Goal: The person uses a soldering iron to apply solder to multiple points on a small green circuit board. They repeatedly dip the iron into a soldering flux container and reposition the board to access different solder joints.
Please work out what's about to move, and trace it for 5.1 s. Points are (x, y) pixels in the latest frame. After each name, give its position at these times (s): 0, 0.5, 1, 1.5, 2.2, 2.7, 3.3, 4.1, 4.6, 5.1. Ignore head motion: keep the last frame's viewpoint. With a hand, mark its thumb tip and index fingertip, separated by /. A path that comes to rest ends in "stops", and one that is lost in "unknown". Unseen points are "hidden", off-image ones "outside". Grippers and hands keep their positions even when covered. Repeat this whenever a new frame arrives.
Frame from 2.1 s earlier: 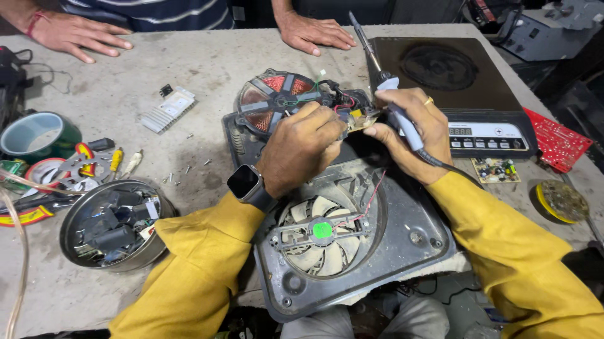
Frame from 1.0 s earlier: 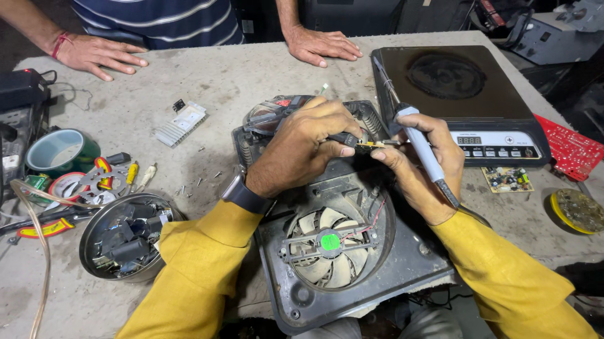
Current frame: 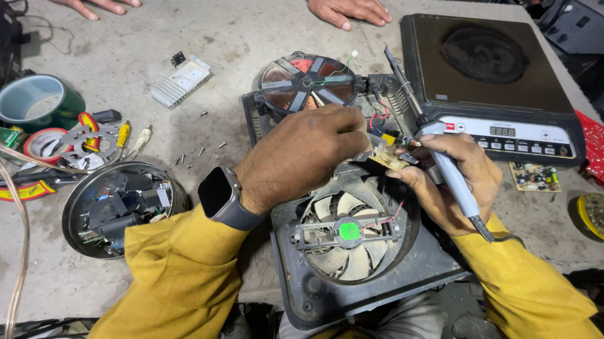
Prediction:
soldering iron with grey-blue handle: (431, 134) (428, 150) (421, 158) (414, 162) (407, 163) (442, 100) (388, 97) (382, 98) (375, 96) (428, 141)
small green and yellow circuit board: (401, 153) (397, 158) (391, 160) (390, 156) (387, 156) (397, 151) (391, 146) (387, 152) (386, 152) (400, 155)
left hand: (341, 152)/(364, 141) (346, 173)/(353, 160) (346, 188)/(341, 180) (344, 189)/(337, 178) (332, 178)/(340, 163) (340, 169)/(350, 143) (337, 162)/(354, 141) (353, 161)/(350, 142) (348, 164)/(350, 142) (345, 176)/(353, 163)
right hand: (393, 173)/(432, 139) (395, 182)/(427, 155) (392, 189)/(422, 167) (386, 192)/(415, 170) (379, 189)/(408, 168) (409, 143)/(440, 108) (381, 147)/(389, 101) (374, 154)/(381, 99) (370, 161)/(373, 100) (398, 183)/(428, 154)

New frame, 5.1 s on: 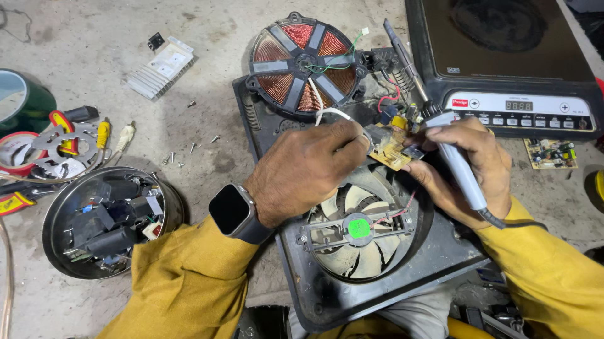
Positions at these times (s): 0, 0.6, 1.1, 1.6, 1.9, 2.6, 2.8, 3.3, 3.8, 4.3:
soldering iron with grey-blue handle: (438, 121) (441, 136) (431, 151) (419, 159) (408, 159) (421, 143) (425, 137) (419, 140) (423, 141) (433, 133)
left hand: (350, 164)/(358, 149) (356, 177)/(349, 166) (346, 185)/(342, 174) (338, 193)/(346, 176) (335, 189)/(343, 174) (347, 194)/(349, 176) (353, 187)/(349, 175) (349, 185)/(340, 177) (348, 191)/(343, 181) (347, 192)/(344, 183)
right hand: (405, 166)/(438, 134) (410, 176)/(448, 148) (399, 183)/(434, 160) (394, 185)/(418, 165) (393, 181)/(409, 163) (391, 198)/(421, 156) (389, 194)/(424, 150) (386, 188)/(420, 150) (389, 185)/(423, 150) (393, 182)/(435, 144)

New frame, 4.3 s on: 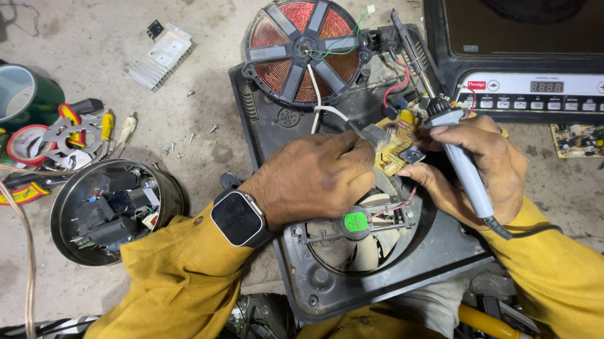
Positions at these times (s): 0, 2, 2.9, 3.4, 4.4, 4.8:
soldering iron with grey-blue handle: (444, 119) outside (591, 143) outside (592, 126) (562, 131)
small green and yellow circuit board: (413, 134) (426, 112) (429, 112) (432, 112) (426, 113) (424, 114)
left hand: (352, 181)/(348, 173) (381, 140)/(392, 117) (392, 141)/(397, 125) (389, 143)/(398, 124) (390, 145)/(395, 134) (378, 148)/(385, 135)
right hand: (400, 171)/(445, 132) outside outside outside outside outside

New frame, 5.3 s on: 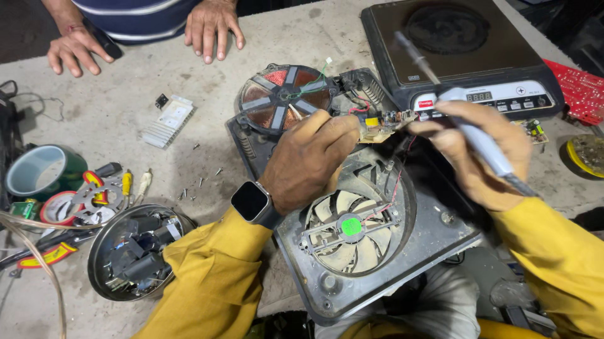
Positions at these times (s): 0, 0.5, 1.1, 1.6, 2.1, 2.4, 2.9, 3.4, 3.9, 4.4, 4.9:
soldering iron with grey-blue handle: (453, 100) (409, 50) (484, 42) (502, 144) (493, 144) (492, 143) (489, 140) (485, 135) (484, 138) (483, 133) (485, 130)
small green and yellow circuit board: (385, 126) (360, 108) (379, 91) (375, 102) (391, 100) stops
left hand: (337, 158)/(354, 135) (335, 117)/(338, 96) (350, 91)/(349, 68) (357, 100)/(363, 76) (370, 102)/(376, 76) (372, 104)/(377, 77) (370, 101)/(377, 74) (371, 98)/(371, 71) (370, 99)/(366, 80) (371, 102)/(367, 86) (369, 90)/(370, 81)
right hand: (434, 144)/(447, 105) (368, 91)/(405, 48) (484, 78)/(484, 45) (533, 164)/(524, 151) (517, 167)/(519, 147) (513, 166)/(515, 145) (511, 158)/(509, 138) (512, 152)/(498, 133) (508, 155)/(495, 138) (507, 147)/(494, 130) (508, 145)/(497, 129)

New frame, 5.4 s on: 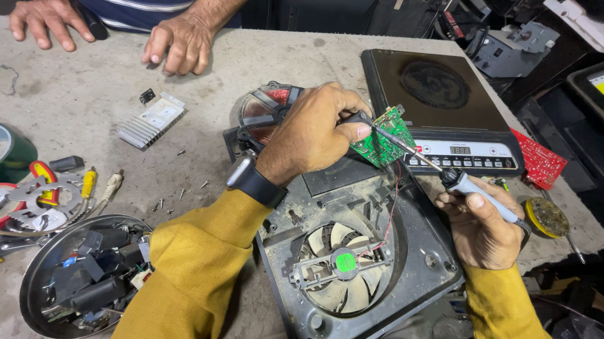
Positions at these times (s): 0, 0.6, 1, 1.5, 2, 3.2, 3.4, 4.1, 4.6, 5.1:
soldering iron with grey-blue handle: (456, 181) (452, 180) (448, 178) (477, 163) (400, 94) (416, 152) stops
small green and yellow circuit board: (383, 138) (382, 140) (380, 139) (377, 136) (360, 127) (344, 133) stops
left hand: (366, 131)/(366, 116) (360, 140)/(360, 125) (356, 140)/(360, 122) (355, 126)/(355, 112) (325, 122)/(318, 111) (308, 133)/(302, 140) (310, 132)/(304, 140) stops
right hand: (477, 199)/(464, 181) (474, 195)/(455, 179) (470, 193)/(455, 175) (524, 190)/(496, 173) (355, 154)/(392, 96) (438, 153)/(428, 150) (438, 156)/(425, 151) (442, 157)/(427, 149) (447, 149)/(440, 149) (446, 151)/(433, 149)

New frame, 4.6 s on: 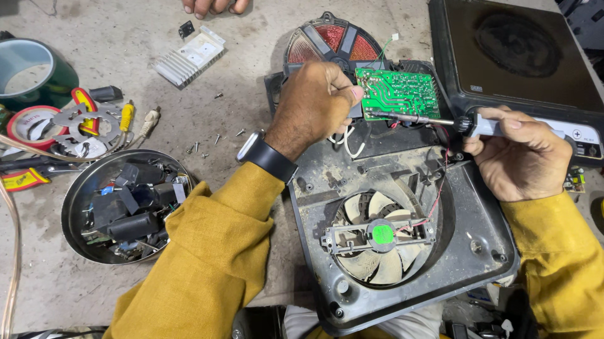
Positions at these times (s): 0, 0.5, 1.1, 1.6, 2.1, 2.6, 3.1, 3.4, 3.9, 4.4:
soldering iron with grey-blue handle: (473, 124) (471, 127) (470, 128) (469, 128) (468, 130) (466, 133) (462, 137) stops
left hand: (361, 92)/(351, 99) (360, 91)/(351, 101) (359, 94)/(355, 95) (356, 95)/(348, 84) (356, 96)/(343, 83) (356, 116)/(347, 84) (353, 109)/(340, 81) stops
right hand: (515, 125)/(506, 124) (512, 128)/(497, 124) (508, 131)/(495, 125) (507, 131)/(492, 126) (502, 132)/(485, 125) (501, 133)/(486, 128) (498, 141)/(478, 132) (500, 143)/(482, 135) (497, 145)/(480, 134) (496, 147)/(479, 138)

